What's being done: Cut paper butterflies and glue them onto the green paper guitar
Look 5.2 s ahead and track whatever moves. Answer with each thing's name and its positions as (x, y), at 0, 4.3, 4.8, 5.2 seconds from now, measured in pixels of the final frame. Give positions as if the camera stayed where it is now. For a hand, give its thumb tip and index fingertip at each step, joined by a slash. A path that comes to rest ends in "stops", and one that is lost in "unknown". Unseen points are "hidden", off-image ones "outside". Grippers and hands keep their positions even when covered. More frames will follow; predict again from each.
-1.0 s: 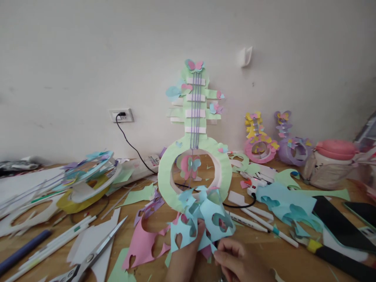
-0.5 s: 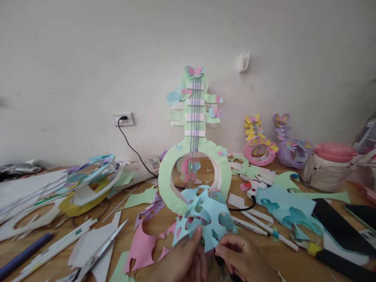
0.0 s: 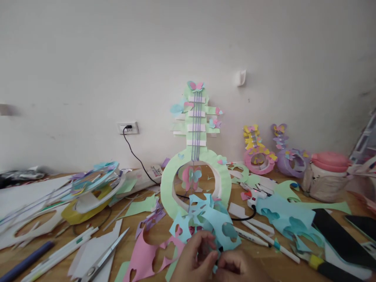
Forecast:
blue paper sheet with heart-shaped holes: (206, 222) (206, 235) stops
white hot glue gun: (254, 197) (215, 153) (254, 164) (245, 189)

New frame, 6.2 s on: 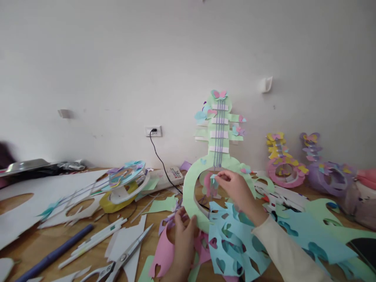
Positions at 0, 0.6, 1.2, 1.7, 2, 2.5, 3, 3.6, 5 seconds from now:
small blue paper butterfly cutout: (213, 179) (206, 163) stops
left hand: (194, 214)/(187, 208) (199, 217)/(196, 214) stops
right hand: (216, 176)/(216, 181) (211, 164)/(211, 168) (210, 164)/(211, 167) (214, 163)/(212, 165) (211, 163)/(211, 162) stops

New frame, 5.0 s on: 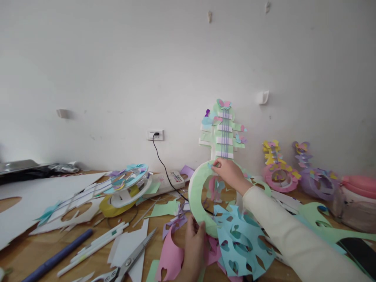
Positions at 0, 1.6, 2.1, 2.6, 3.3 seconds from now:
white hot glue gun: (270, 204) (270, 204) (270, 204) (292, 178) (247, 160)
right hand: (214, 168)/(214, 168) (264, 186)/(267, 194) (262, 201)/(272, 207) (275, 187)/(276, 189) (245, 174)/(246, 176)

